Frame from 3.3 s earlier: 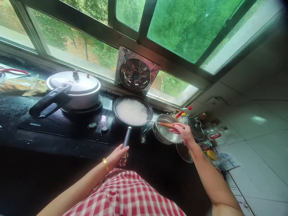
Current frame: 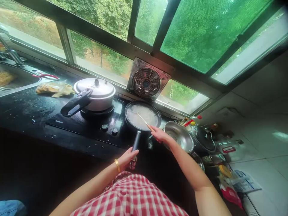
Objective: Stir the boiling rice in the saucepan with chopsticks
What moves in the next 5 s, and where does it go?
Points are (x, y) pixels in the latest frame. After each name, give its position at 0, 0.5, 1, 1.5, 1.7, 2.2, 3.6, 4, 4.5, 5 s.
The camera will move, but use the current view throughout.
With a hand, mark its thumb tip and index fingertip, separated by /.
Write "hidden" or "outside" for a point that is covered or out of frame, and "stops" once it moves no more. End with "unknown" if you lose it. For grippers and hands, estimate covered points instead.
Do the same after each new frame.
metal spoon with wooden handle: (146, 123) (154, 133) (164, 123) (162, 127) (163, 131) (153, 134) (159, 123) (152, 122) (152, 128) (161, 126)
right hand: (152, 134)/(149, 125) (164, 145)/(158, 135) (170, 136)/(168, 129) (165, 133)/(164, 133) (167, 137)/(165, 138) (161, 137)/(157, 139) (162, 129)/(159, 129) (156, 127)/(153, 128) (157, 134)/(154, 132) (170, 139)/(168, 133)

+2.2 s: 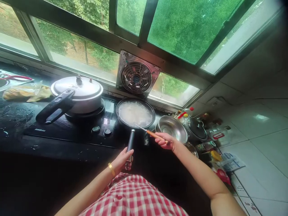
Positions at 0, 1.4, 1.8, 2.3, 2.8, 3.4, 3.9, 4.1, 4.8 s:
metal spoon with wooden handle: (147, 131) (153, 120) (146, 119) (145, 126) (155, 122) (158, 121) (157, 130) (152, 130) (148, 122)
right hand: (155, 134)/(151, 136) (156, 125)/(154, 126) (149, 123)/(147, 125) (152, 131)/(149, 130) (164, 135)/(162, 129) (163, 129)/(162, 131) (163, 133)/(167, 137) (158, 131)/(159, 135) (155, 126)/(153, 128)

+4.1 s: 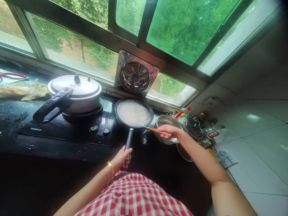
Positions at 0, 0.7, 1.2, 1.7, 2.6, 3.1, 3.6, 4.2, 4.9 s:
metal spoon with wooden handle: (150, 128) (147, 121) (155, 119) (156, 122) (147, 122) (152, 116) (140, 114) (145, 125) (158, 118)
right hand: (157, 130)/(157, 133) (153, 125)/(151, 126) (161, 128)/(159, 126) (162, 129)/(161, 131) (153, 127)/(150, 127) (159, 125)/(157, 122) (147, 123)/(145, 122) (156, 134)/(152, 127) (166, 128)/(164, 122)

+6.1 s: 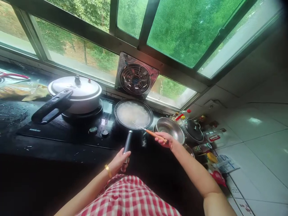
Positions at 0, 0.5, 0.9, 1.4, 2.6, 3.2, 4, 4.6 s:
metal spoon with wooden handle: (146, 130) (152, 123) (154, 120) (147, 121) (155, 118) (158, 127) (148, 128) (153, 119)
right hand: (155, 134)/(152, 134) (157, 130)/(155, 129) (160, 129)/(158, 127) (150, 126)/(148, 127) (161, 129)/(159, 128) (164, 133)/(167, 137) (158, 132)/(154, 133) (160, 129)/(159, 129)

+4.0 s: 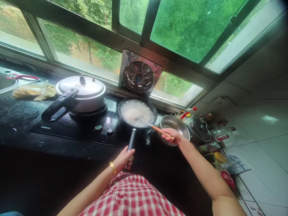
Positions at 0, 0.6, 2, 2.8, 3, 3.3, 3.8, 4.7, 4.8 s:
metal spoon with wooden handle: (152, 126) (158, 117) (151, 125) (160, 121) (162, 124) (160, 128) (158, 125) (154, 120) (154, 120)
right hand: (162, 130)/(158, 131) (165, 127)/(163, 127) (163, 134)/(160, 136) (166, 128)/(166, 132) (168, 131)/(169, 135) (168, 131)/(172, 136) unknown

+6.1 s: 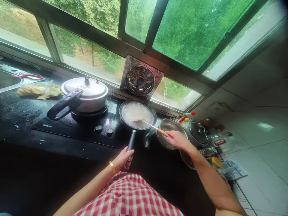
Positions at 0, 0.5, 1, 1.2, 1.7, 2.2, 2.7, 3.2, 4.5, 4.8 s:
metal spoon with wooden handle: (156, 128) (167, 131) (161, 129) (159, 126) (153, 121) (144, 120) (149, 127) (157, 128) (160, 132) (154, 132)
right hand: (168, 138)/(165, 137) (181, 142)/(175, 137) (171, 137)/(170, 137) (169, 134)/(167, 134) (159, 128)/(158, 127) (152, 127)/(149, 128) (161, 136)/(157, 135) (171, 138)/(167, 135) (166, 136)/(170, 141) (162, 134)/(163, 138)

